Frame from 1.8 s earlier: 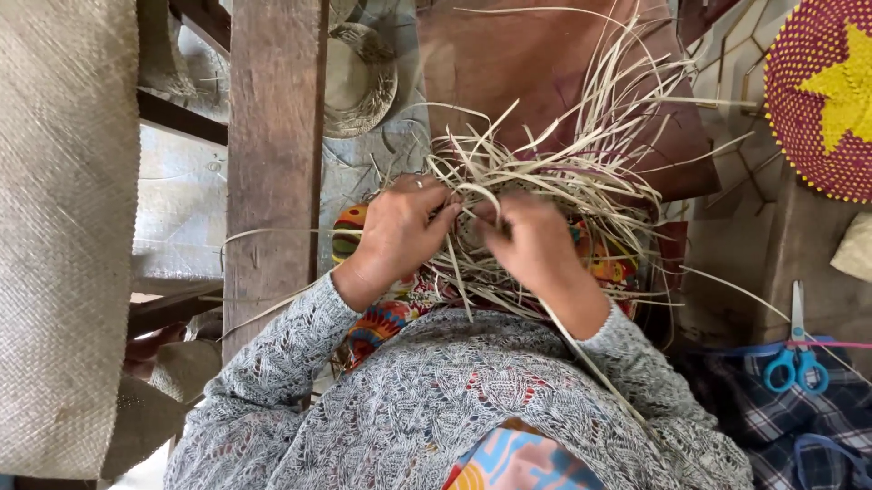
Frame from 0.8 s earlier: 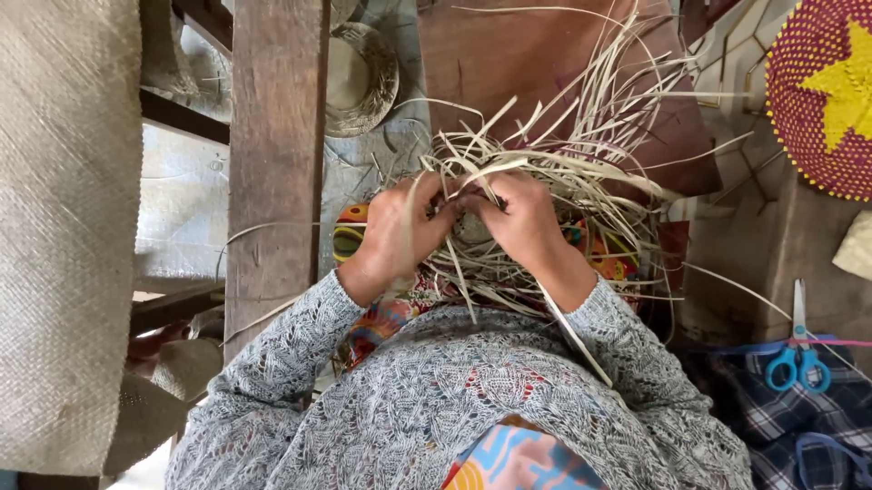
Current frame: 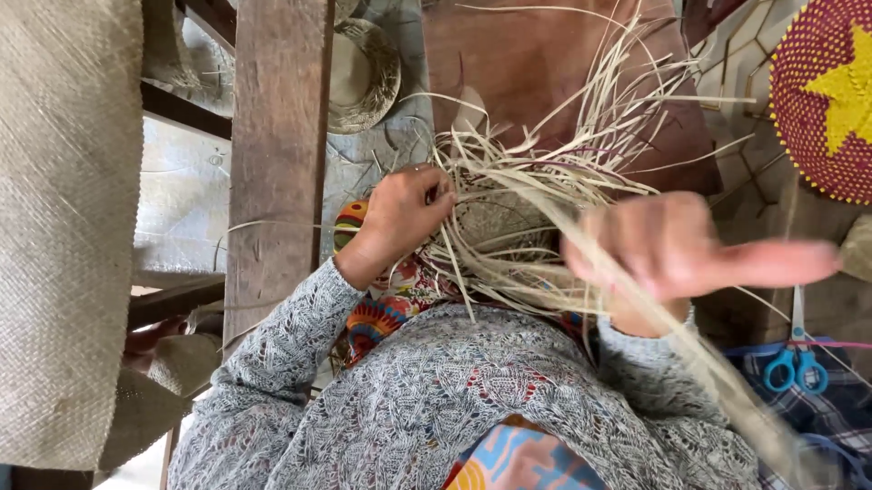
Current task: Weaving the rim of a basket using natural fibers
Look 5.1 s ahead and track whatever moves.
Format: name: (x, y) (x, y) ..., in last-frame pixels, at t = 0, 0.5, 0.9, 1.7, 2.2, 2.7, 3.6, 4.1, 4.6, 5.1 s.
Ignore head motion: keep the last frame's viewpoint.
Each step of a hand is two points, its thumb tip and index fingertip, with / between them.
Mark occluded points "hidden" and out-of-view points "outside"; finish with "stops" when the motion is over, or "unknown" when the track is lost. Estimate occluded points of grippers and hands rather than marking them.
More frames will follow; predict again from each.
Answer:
partly woven straw basket: (501, 223) (498, 222) (496, 220) (506, 225) (508, 229) (506, 231) (513, 235) (515, 230) (511, 226) (519, 223)
left hand: (454, 198)/(449, 200) (452, 192)/(443, 212) (453, 183)/(443, 202) (476, 197)/(447, 203) (478, 198)/(453, 207) (448, 223)/(466, 198) (486, 206)/(460, 226) (481, 191)/(444, 218) (478, 194)/(462, 206) (496, 200)/(479, 187)
right hand: (628, 250)/(551, 258) (429, 291)/(428, 297) (445, 298)/(445, 295) (733, 392)/(760, 411) (475, 251)/(496, 218) (460, 248)/(480, 216) (607, 209)/(521, 245) (536, 240)/(514, 230) (496, 205)/(482, 198) (493, 200)/(490, 193)

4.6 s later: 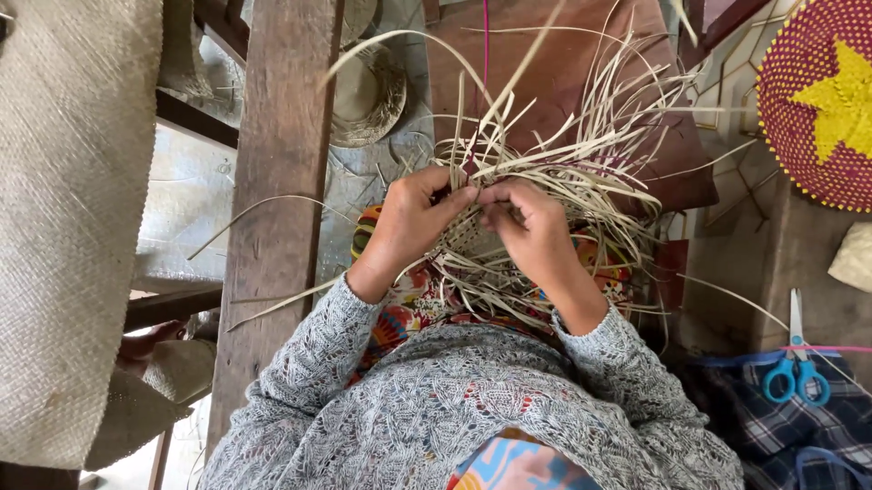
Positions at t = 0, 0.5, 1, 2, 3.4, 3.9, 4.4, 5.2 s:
partly woven straw basket: (507, 226) (515, 223) (516, 228) (512, 227) (537, 214) (535, 213) (527, 222) (526, 221)
left hand: (475, 193)/(459, 205) (492, 198)/(476, 186) (501, 197)/(483, 212) (480, 209)/(481, 200) (510, 181)/(497, 179) (485, 158)/(479, 141) (477, 219)/(478, 187) (477, 199)/(485, 184)
right hand: (493, 206)/(480, 198) (490, 201)/(487, 193) (482, 209)/(490, 202) (487, 205)/(489, 211) (481, 325)/(473, 305) (519, 342)/(491, 313) (509, 226)/(498, 216) (507, 227)/(500, 226)

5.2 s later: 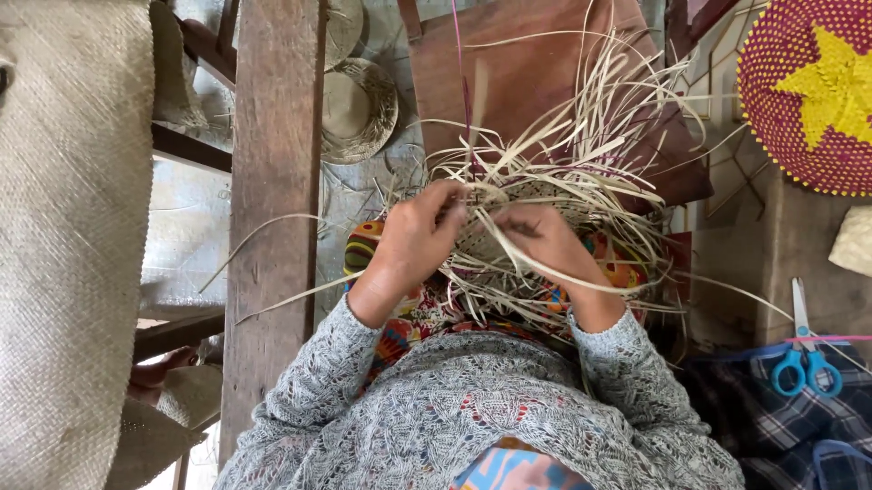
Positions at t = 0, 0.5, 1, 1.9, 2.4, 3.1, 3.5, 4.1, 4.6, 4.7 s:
left hand: (462, 211)/(469, 195) (475, 177)/(460, 186) (402, 181)/(390, 165) (451, 204)/(456, 207) (461, 211)/(460, 209) (448, 211)/(450, 204) (453, 217)/(462, 211) (454, 216)/(458, 207) stops
right hand: (494, 236)/(488, 235) (507, 230)/(494, 210) (530, 225)/(512, 227) (474, 203)/(477, 202) (480, 194)/(483, 192) (468, 209)/(456, 200) (457, 217)/(458, 205) (470, 223)/(472, 214) (463, 214)/(463, 210) (465, 222)/(469, 219)

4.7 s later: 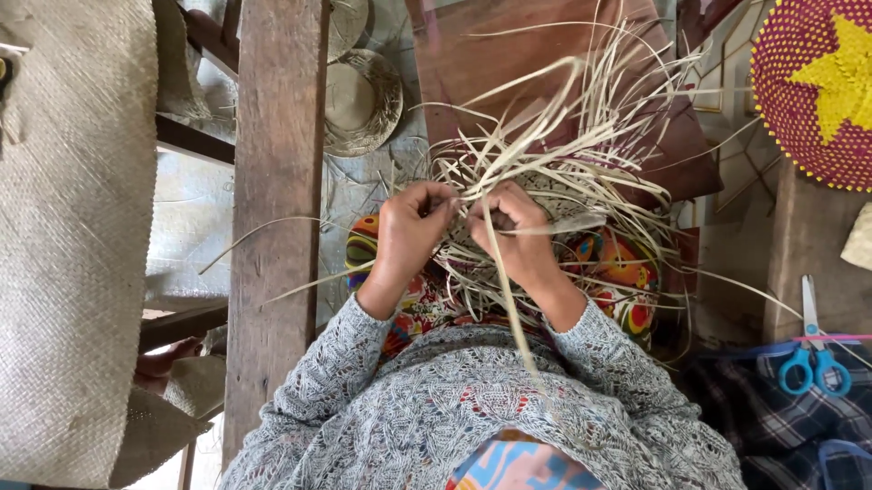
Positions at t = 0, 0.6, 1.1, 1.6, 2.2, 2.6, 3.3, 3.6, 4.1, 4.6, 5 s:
left hand: (457, 206)/(460, 198) (471, 194)/(462, 194) (446, 193)/(441, 168) (437, 225)/(465, 188) (467, 208)/(477, 198) (466, 204)/(470, 204) (469, 205)/(471, 192) (471, 225)/(472, 192) (467, 200)/(469, 196) (317, 124)/(345, 121) (449, 216)/(439, 196)
right hand: (468, 217)/(472, 214) (587, 227)/(552, 283) (485, 212)/(478, 209) (475, 216)/(471, 203) (469, 212)/(464, 197) (470, 218)/(483, 195) (480, 224)/(492, 215) (478, 217)/(488, 210) (504, 233)/(501, 216) (482, 223)/(475, 229) (459, 221)/(460, 205)

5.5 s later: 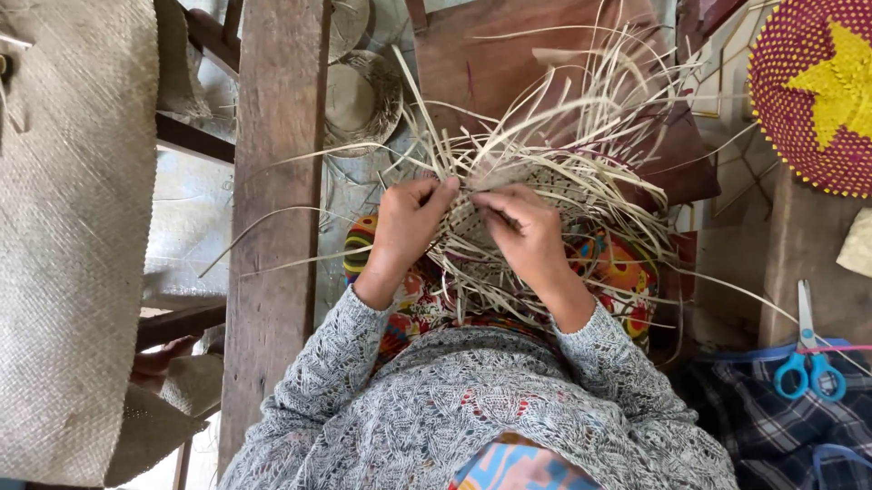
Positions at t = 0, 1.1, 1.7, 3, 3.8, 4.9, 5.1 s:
left hand: (455, 186)/(448, 213) (470, 201)/(459, 203) (468, 210)/(469, 204) (462, 214)/(462, 198) (464, 162)/(445, 185) (450, 205)/(441, 211) (451, 208)/(441, 209)
right hand: (488, 205)/(476, 195) (479, 207)/(485, 216) (481, 205)/(485, 199) (468, 218)/(472, 205) (459, 306)/(453, 300) (491, 204)/(493, 195) (486, 212)/(489, 212)

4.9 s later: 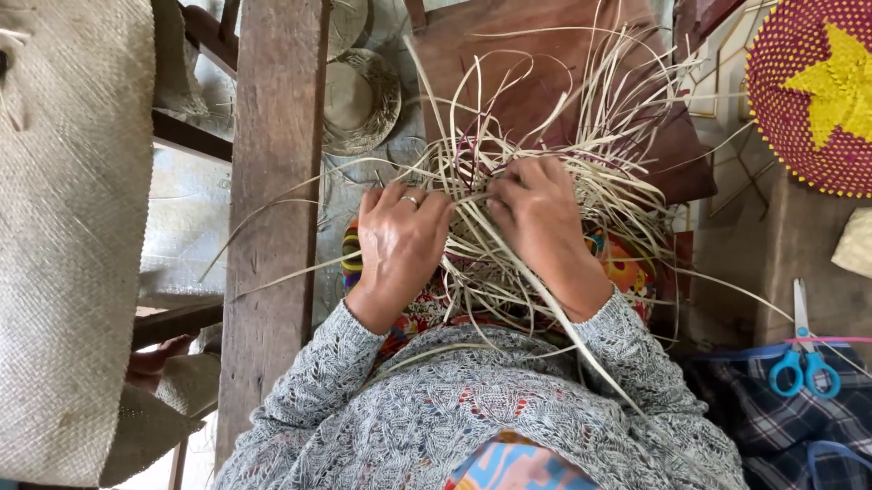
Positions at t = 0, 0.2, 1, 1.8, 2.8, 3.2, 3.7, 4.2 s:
left hand: (451, 204)/(442, 210) (452, 207)/(442, 208) (451, 193)/(453, 193) (475, 211)/(468, 203) (476, 204)/(476, 193) (471, 202)/(465, 206) (474, 196)/(461, 205) (483, 215)/(474, 206)
right hand: (492, 203)/(494, 194) (486, 211)/(490, 210) (543, 158)/(517, 152) (502, 199)/(512, 181) (504, 209)/(507, 200) (484, 217)/(475, 202) (669, 138)/(619, 109) (484, 221)/(489, 204)

